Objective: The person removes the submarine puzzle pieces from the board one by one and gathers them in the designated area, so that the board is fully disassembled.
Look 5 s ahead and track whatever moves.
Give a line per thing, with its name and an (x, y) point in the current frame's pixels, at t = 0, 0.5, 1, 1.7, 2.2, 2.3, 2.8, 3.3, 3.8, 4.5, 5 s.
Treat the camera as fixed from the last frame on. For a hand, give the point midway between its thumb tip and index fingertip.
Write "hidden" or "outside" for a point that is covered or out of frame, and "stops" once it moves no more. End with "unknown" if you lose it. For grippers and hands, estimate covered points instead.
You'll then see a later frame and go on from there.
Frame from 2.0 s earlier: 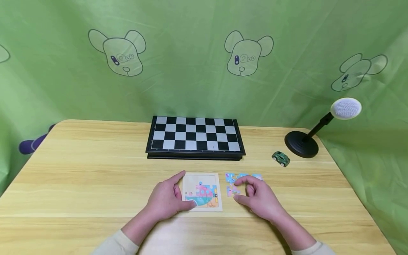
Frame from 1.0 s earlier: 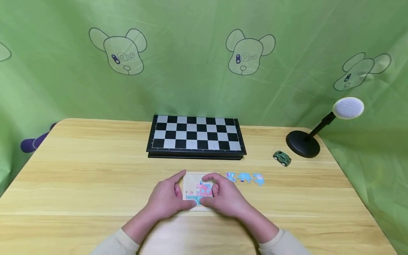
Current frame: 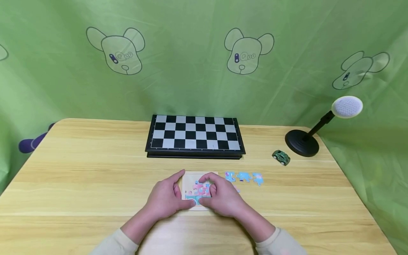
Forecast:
pink puzzle piece: (201, 189) (201, 189) (202, 189) (223, 190) (240, 189) (242, 189) (247, 191) stops
right hand: (209, 191) (210, 192) (212, 193) (231, 192) (249, 191) (251, 191) (256, 192) (255, 192) (253, 192) (232, 192) (217, 190)

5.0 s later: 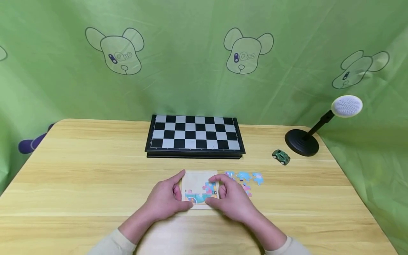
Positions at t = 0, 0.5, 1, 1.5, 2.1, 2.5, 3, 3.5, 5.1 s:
blue and pink puzzle piece: (210, 188) (210, 189) (210, 189) (210, 187) (209, 189) (208, 189) (207, 191) (209, 193) (258, 191)
right hand: (217, 190) (216, 191) (216, 191) (217, 191) (217, 191) (218, 190) (219, 191) (220, 193) (269, 191)

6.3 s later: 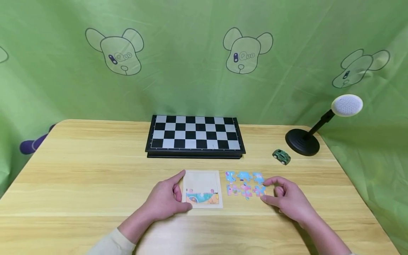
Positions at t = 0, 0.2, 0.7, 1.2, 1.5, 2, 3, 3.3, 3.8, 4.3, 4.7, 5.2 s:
orange and teal striped corner piece: (191, 198) (191, 198) (191, 198) (191, 198) (191, 198) (191, 198) (192, 194) (191, 193) (191, 192) (191, 192) (199, 194) (217, 200)
right hand: (270, 188) (269, 187) (252, 186) (223, 185) (211, 187) (202, 191) (204, 191) (203, 190) (203, 192) (203, 192) (211, 195) (227, 200)

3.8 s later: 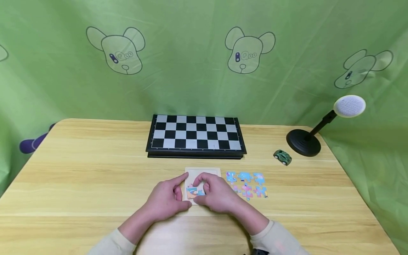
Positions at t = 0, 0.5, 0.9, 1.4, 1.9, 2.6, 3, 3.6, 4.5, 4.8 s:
orange and teal striped corner piece: (192, 192) (193, 192) (200, 195) (218, 201) (228, 207) (234, 212) (234, 212) (234, 210) hidden hidden
right hand: (203, 192) (204, 192) (212, 195) (229, 201) (239, 207) (244, 212) (244, 211) (245, 210) (218, 193) (217, 193)

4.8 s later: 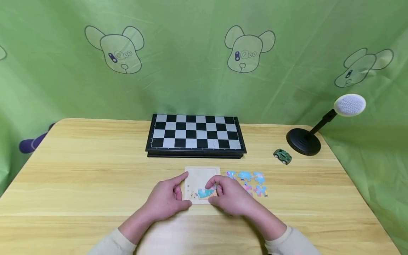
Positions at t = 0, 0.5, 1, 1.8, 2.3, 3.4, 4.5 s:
teal puzzle piece: (205, 193) (205, 193) (205, 193) (205, 193) (201, 194) (215, 197) (246, 210)
right hand: (217, 193) (217, 193) (218, 192) (218, 192) (213, 193) (226, 198) (256, 210)

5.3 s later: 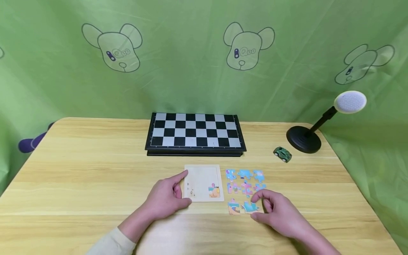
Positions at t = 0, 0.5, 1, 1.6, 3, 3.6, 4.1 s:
right hand: (260, 206) (260, 206) (258, 204) (235, 191) (221, 186) stops

